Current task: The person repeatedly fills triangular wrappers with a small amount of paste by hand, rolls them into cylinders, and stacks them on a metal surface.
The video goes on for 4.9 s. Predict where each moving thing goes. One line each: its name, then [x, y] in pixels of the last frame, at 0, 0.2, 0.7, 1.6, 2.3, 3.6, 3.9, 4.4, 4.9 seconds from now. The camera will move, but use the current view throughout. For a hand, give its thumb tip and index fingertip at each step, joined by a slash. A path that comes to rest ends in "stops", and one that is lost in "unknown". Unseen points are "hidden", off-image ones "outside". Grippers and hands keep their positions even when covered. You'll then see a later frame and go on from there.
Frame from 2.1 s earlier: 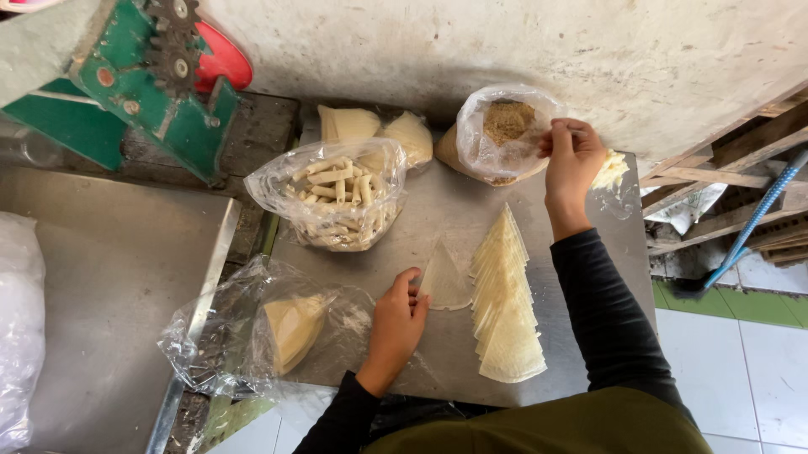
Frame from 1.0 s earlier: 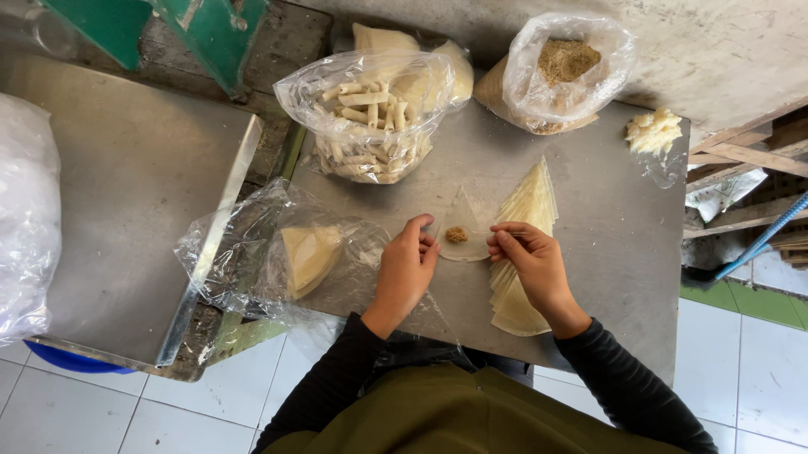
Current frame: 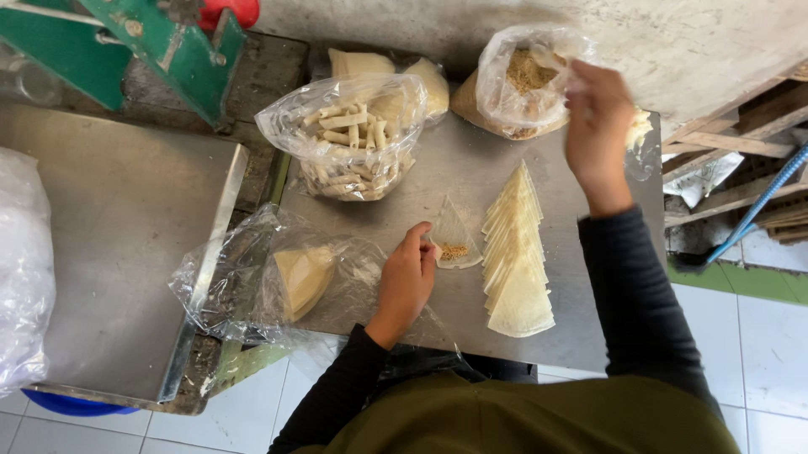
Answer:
small clear plastic spoon: [553, 61] [529, 97] [529, 97] [529, 97] hidden hidden hidden hidden hidden
thin triangular pastry wrapper: [453, 241] [455, 242] [451, 241] [447, 240] [445, 239] [449, 238] [448, 232] [450, 237] [454, 198]
left hand: [434, 251]/[428, 227] [442, 254]/[433, 225] [440, 254]/[434, 224] [439, 254]/[443, 234] [436, 244]/[445, 225] [447, 242]/[449, 226] [444, 228]/[435, 209] [443, 237]/[440, 221] [449, 154]/[444, 133]
right hand: [575, 87]/[571, 64] [512, 181]/[529, 135] [477, 259]/[471, 250] [449, 278]/[446, 253] [450, 249]/[455, 244] [456, 241]/[460, 234] [457, 230]/[462, 227] [457, 233]/[460, 231] [454, 157]/[468, 152]

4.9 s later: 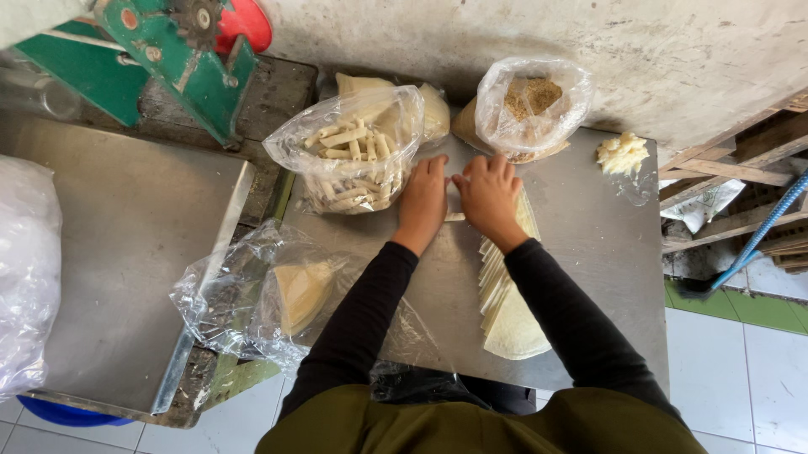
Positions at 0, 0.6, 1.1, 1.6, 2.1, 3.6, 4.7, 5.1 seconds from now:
small clear plastic spoon: hidden hidden hidden hidden hidden [554, 114] [484, 244] [465, 264]
thin triangular pastry wrapper: [454, 217] [453, 195] [351, 144] stops
thin triangular pastry wrapper: hidden [514, 330] [511, 318] [523, 307] [457, 237] [451, 259] stops
left hand: [450, 174]/[446, 155] [438, 203]/[444, 186] [479, 307]/[485, 285] [488, 333]/[497, 313] [431, 278]/[429, 259] [426, 261]/[423, 239] [427, 270]/[418, 248] [423, 271]/[414, 249]
right hand: [455, 177]/[469, 173] [574, 278]/[570, 275] [497, 351]/[505, 331] [551, 304]/[550, 297] [457, 255]/[447, 245] [580, 116]/[568, 112] [529, 241]/[512, 239] [498, 267]/[485, 258]

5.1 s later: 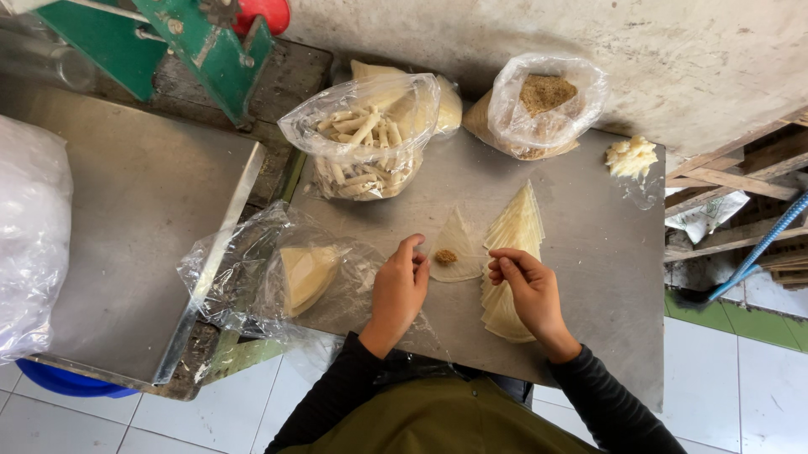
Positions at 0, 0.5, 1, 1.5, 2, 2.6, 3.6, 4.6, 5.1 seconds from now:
small clear plastic spoon: [471, 257] [503, 273] hidden hidden hidden hidden hidden hidden hidden
left hand: [428, 262]/[421, 239] [427, 259]/[420, 239] [437, 263]/[434, 235] [448, 264]/[441, 239] [446, 265]/[440, 239] [443, 266]/[441, 238] [441, 279]/[452, 255] [447, 252]/[449, 236] [451, 253]/[440, 229]
right hand: [504, 262]/[491, 253] [518, 280]/[510, 268] [547, 139]/[565, 109] [484, 281]/[482, 266] [480, 271]/[482, 265] [475, 270]/[479, 264] [462, 277]/[454, 260] [459, 256]/[465, 251] [456, 255]/[466, 249]

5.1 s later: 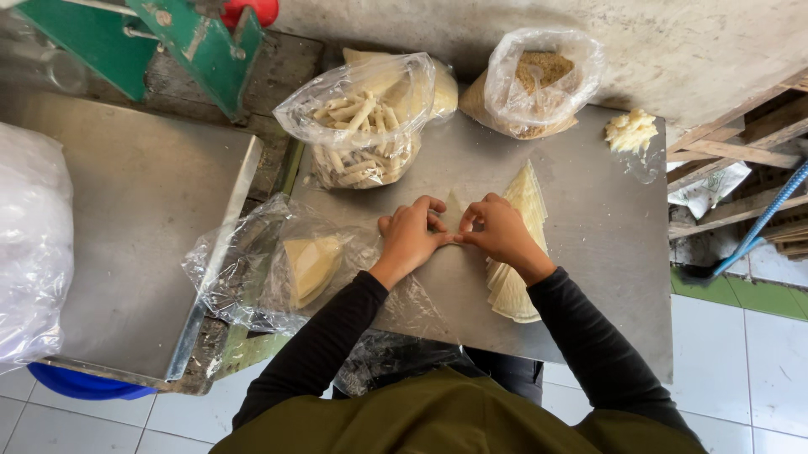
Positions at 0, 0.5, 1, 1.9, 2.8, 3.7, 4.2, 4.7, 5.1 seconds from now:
thin triangular pastry wrapper: [453, 232] [453, 227] [455, 236] [457, 202] [359, 112] stops
thin triangular pastry wrapper: hidden hidden hidden [523, 290] [533, 273] [451, 221] [454, 216] stops
left hand: [453, 237]/[441, 214] [449, 231]/[440, 216] [452, 236]/[447, 222] [463, 204]/[464, 172] [512, 280]/[519, 253] [439, 236]/[428, 208] [437, 234]/[429, 208] [443, 236]/[434, 208] [436, 230]/[438, 210]
right hand: [458, 239]/[468, 233] [462, 231]/[467, 228] [464, 233]/[465, 230] [513, 186]/[516, 176] [557, 284]/[555, 280] [513, 177]/[477, 187] [488, 214]/[460, 225] [523, 102]/[532, 75] [578, 59]/[570, 64]

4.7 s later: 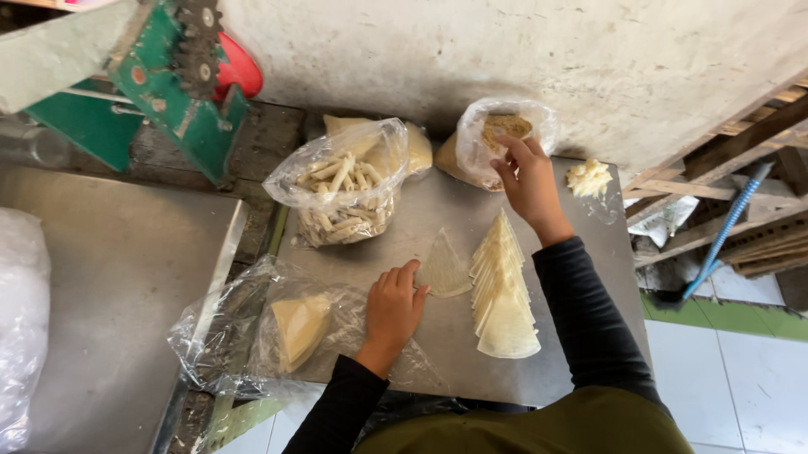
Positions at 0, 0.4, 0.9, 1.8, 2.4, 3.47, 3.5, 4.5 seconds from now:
small clear plastic spoon: [502, 136] [515, 132] [528, 145] [454, 275] [496, 299] [492, 147] stops
left hand: [427, 289]/[417, 262] [421, 284]/[421, 264] [424, 285]/[413, 259] [419, 286]/[410, 263] [423, 286]/[414, 264] [434, 291]/[433, 267] [434, 291]/[433, 267] [426, 292]/[437, 273]
right hand: [492, 162]/[498, 139] [536, 124]/[530, 127] [564, 132]/[550, 133] [478, 270]/[465, 269] [504, 294]/[492, 291] [465, 290]/[461, 285] [463, 289]/[460, 284] [445, 302]/[440, 287]

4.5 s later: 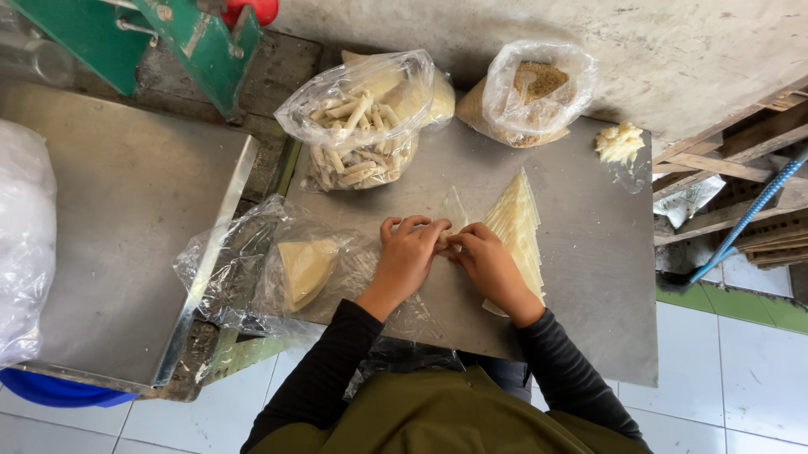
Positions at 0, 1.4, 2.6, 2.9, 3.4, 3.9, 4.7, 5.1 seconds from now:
thin triangular pastry wrapper: [452, 233] [451, 222] [451, 226] [448, 219] [454, 201] [468, 198] [368, 123] [368, 123]
left hand: [434, 244]/[448, 225] [448, 229]/[448, 216] [444, 227]/[447, 207] [441, 215]/[427, 181] [449, 162]/[451, 144] [468, 192]/[470, 172] [406, 143]/[402, 121] [488, 290]/[504, 272]
right hand: [453, 255]/[450, 240] [457, 236]/[458, 230] [459, 226]/[460, 223] [456, 212]/[462, 194] [454, 157]/[466, 146] [516, 200]/[517, 185] [502, 314]/[501, 306] [515, 322]/[518, 312]

